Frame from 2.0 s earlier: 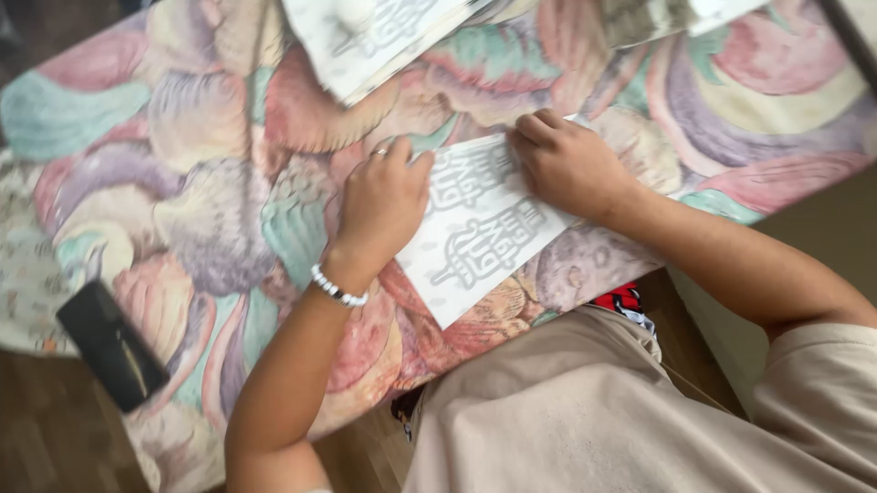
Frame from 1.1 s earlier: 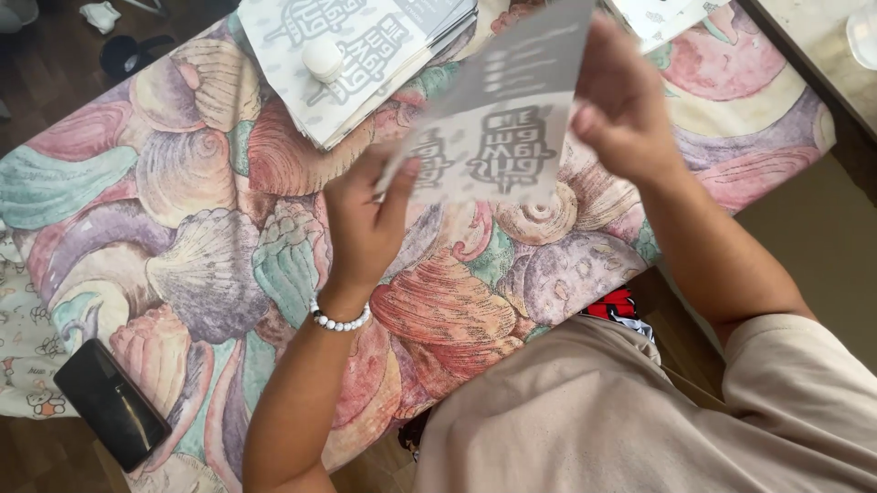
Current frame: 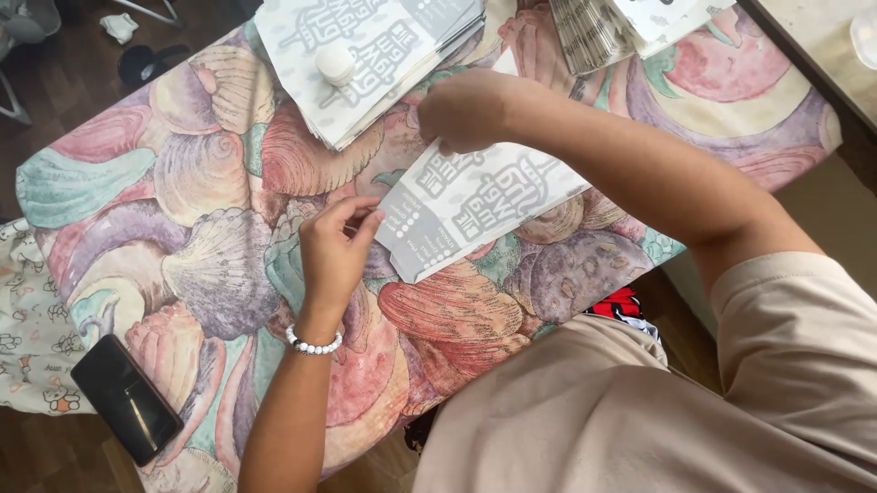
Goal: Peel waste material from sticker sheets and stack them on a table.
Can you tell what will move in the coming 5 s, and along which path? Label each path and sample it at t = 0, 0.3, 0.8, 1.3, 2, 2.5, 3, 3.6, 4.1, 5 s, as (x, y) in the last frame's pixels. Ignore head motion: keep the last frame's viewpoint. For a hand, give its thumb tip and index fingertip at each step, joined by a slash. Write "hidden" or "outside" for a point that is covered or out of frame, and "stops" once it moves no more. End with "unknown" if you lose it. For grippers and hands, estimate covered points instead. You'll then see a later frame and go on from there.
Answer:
printed shawarma wrapper paper: (482, 185) (462, 192) (485, 188) (497, 193) stops
left hand: (380, 214)/(378, 202) (381, 217)/(374, 203) (395, 233)/(396, 227) (423, 269)/(428, 263) (419, 268)/(427, 265) (407, 272)/(422, 274) (407, 271)/(417, 270) (411, 267)/(416, 274) (412, 271)/(424, 268) (409, 279)/(454, 243)
right hand: (444, 146)/(461, 144) (419, 167)/(415, 146) (479, 272)/(466, 265) (469, 272)/(460, 259) (462, 247)/(463, 248) (511, 227)/(494, 226) (525, 221)/(520, 214) (534, 217)/(535, 207) (467, 250)/(439, 215) (510, 237)/(501, 224)

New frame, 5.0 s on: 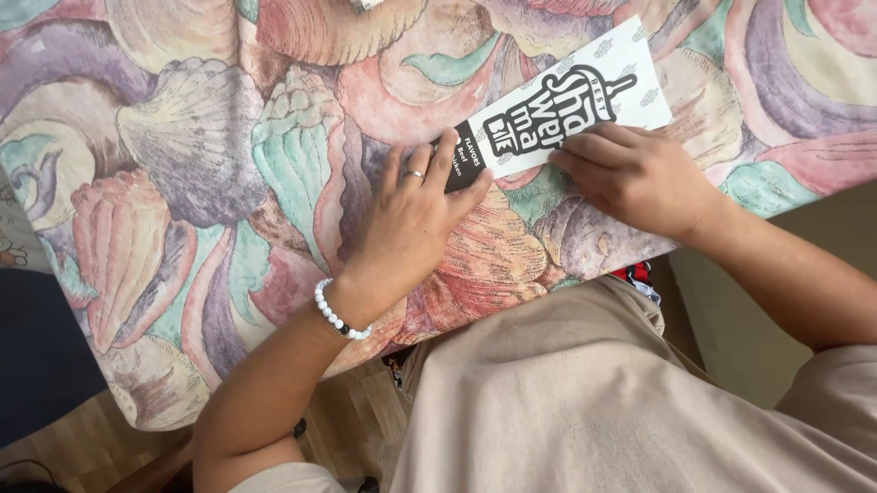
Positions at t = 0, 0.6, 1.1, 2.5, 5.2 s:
printed shawarma wrapper paper: (559, 112) (561, 108) (563, 108) (587, 40) hidden
left hand: (428, 201)/(491, 169) (434, 195)/(488, 171) (442, 190)/(485, 173) (502, 55)/(507, 41) outside
right hand: (559, 175)/(553, 157) (551, 144)/(503, 121) (649, 21)/(642, 34) (623, 58)/outside outside

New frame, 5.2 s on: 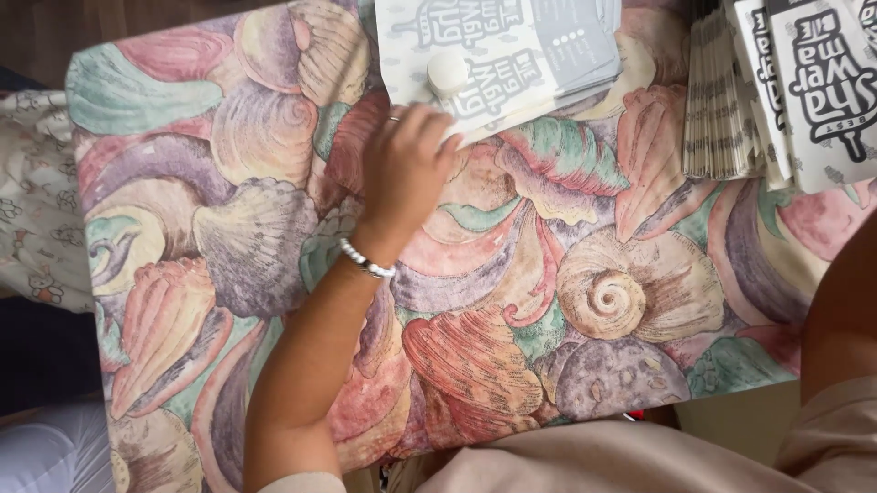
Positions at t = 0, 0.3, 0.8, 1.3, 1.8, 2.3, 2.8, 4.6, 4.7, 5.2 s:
bunch of printed shawarma wrapper sheets: (493, 55) (493, 55) (484, 60) (482, 61) (486, 63) (486, 63) (487, 68) (438, 58) (432, 57) (486, 105)
small white round jar: (448, 71) (448, 71) (448, 71) (448, 71) (448, 71) (448, 71) (448, 71) hidden (490, 158) (487, 122)
left hand: (459, 135)/(454, 120) (443, 159)/(429, 121) (418, 131)/(411, 107) (406, 111)/(401, 116) (411, 104)/(409, 109) (427, 149)/(413, 128) (414, 113)/(411, 114) (396, 80)/(390, 84) (376, 71)/(371, 90) (294, 151)/(354, 143)
right hand: (830, 13)/(830, 25) (497, 101)/(484, 99) (447, 110)/(454, 114) (457, 96)/(459, 92) (448, 114)/(456, 100) (452, 97)/(457, 92) (445, 122)/(449, 99) unknown

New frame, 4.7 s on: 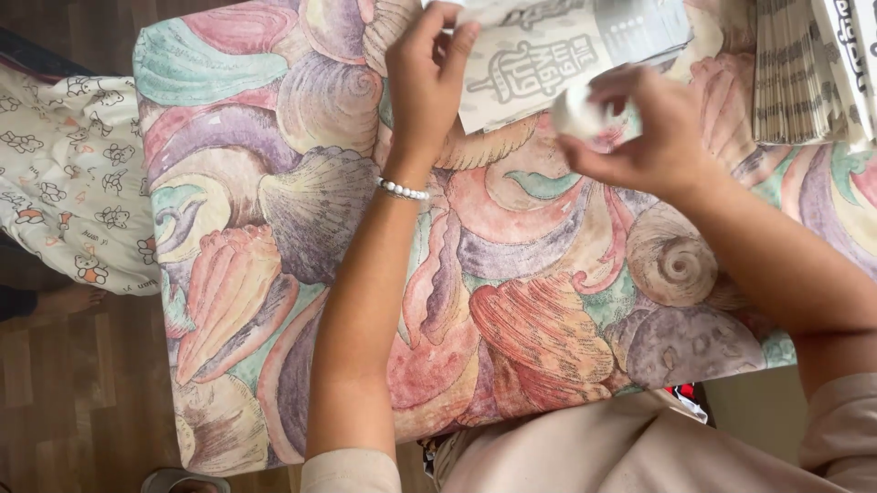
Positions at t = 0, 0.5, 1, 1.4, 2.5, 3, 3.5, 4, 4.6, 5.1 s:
bunch of printed shawarma wrapper sheets: (528, 8) (575, 61) (552, 113) (553, 121) (564, 120) (567, 118) (565, 121) (566, 117) (568, 115) (569, 129)
small white round jar: (581, 112) (572, 79) (564, 50) (558, 28) stops
left hand: (474, 21)/(462, 44) (401, 95)/(445, 97) (452, 169)/(431, 106) (458, 147)/(454, 127) (471, 159)/(464, 142) (458, 157)/(457, 145) (460, 158)/(455, 142) (462, 160)/(463, 144) (468, 164)/(470, 145) (468, 171)/(472, 160)
right hand: (571, 119)/(601, 84) (617, 46)/(618, 25) (636, 105)/(644, 75) (645, 121)/(653, 76) (658, 115)/(708, 28) (660, 115)/(708, 30) (650, 119)/(700, 35) (649, 125)/(691, 43) (647, 123)/(685, 49) (599, 85)/(620, 59)

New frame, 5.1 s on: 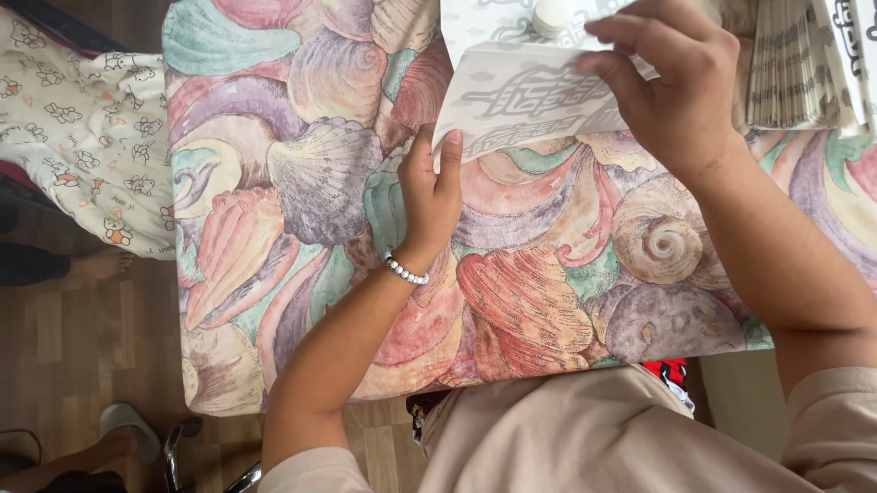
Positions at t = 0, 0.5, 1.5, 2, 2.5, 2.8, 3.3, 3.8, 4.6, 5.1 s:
bunch of printed shawarma wrapper sheets: (548, 99) (560, 239) (545, 233) (543, 234) (544, 231) (545, 232) (545, 233) (553, 231) stops
left hand: (454, 136)/(460, 129) (408, 201)/(426, 170) (460, 162)/(460, 160) (453, 160)/(458, 161) (461, 165)/(458, 170) (464, 165)/(458, 171) (438, 159)/(438, 165) (471, 191)/(486, 163) (476, 185)/(512, 160) (477, 187)/(516, 161)
right hand: (575, 55)/(596, 31) (546, 154)/(546, 154) (529, 156)/(521, 158) (543, 157)/(507, 155) (544, 163)/(496, 160) (526, 169)/(481, 162) (524, 164)/(468, 161) (589, 159)/(567, 168) (621, 157)/(545, 161) (655, 166)/(596, 163)

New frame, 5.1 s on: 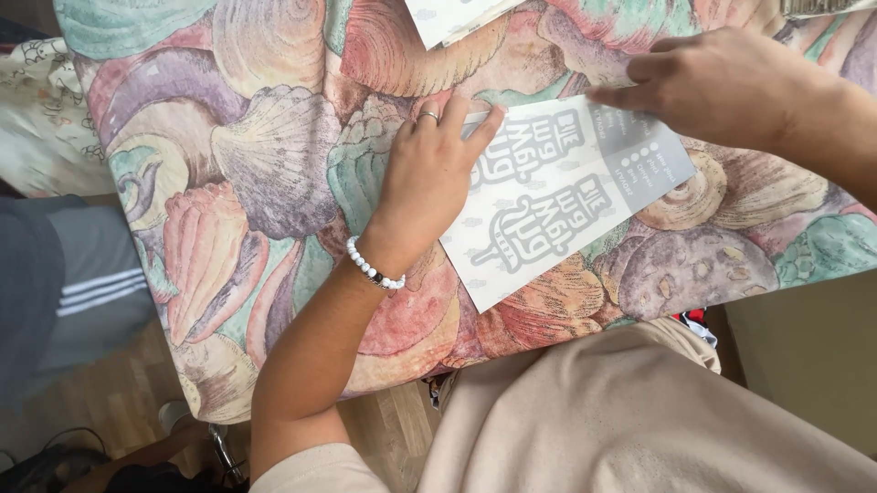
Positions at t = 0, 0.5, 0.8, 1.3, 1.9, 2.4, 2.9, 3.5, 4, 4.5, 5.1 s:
bunch of printed shawarma wrapper sheets: (551, 189) (547, 187) (549, 186) (544, 183) (541, 182) (547, 182) (574, 163) (557, 32) (577, 54) (633, 70) (589, 152)
left hand: (455, 147)/(496, 109) (458, 152)/(493, 105) (437, 145)/(459, 110) (443, 155)/(479, 110) (449, 147)/(478, 110) (512, 135)/(496, 111) (554, 117)/(530, 105) (472, 98)/(476, 72) (485, 133)/(482, 121) (465, 242)/(484, 170) (458, 155)/(464, 143)
right hand: (667, 87)/(594, 94) (582, 107)/(554, 102) (627, 101)/(615, 101) (516, 122)/(524, 121) (537, 126)/(535, 119) (665, 93)/(656, 91) (775, 9)/outside (601, 52)/(605, 32) (645, 75)/(644, 32) (753, 4)/outside (553, 84)/(571, 87)

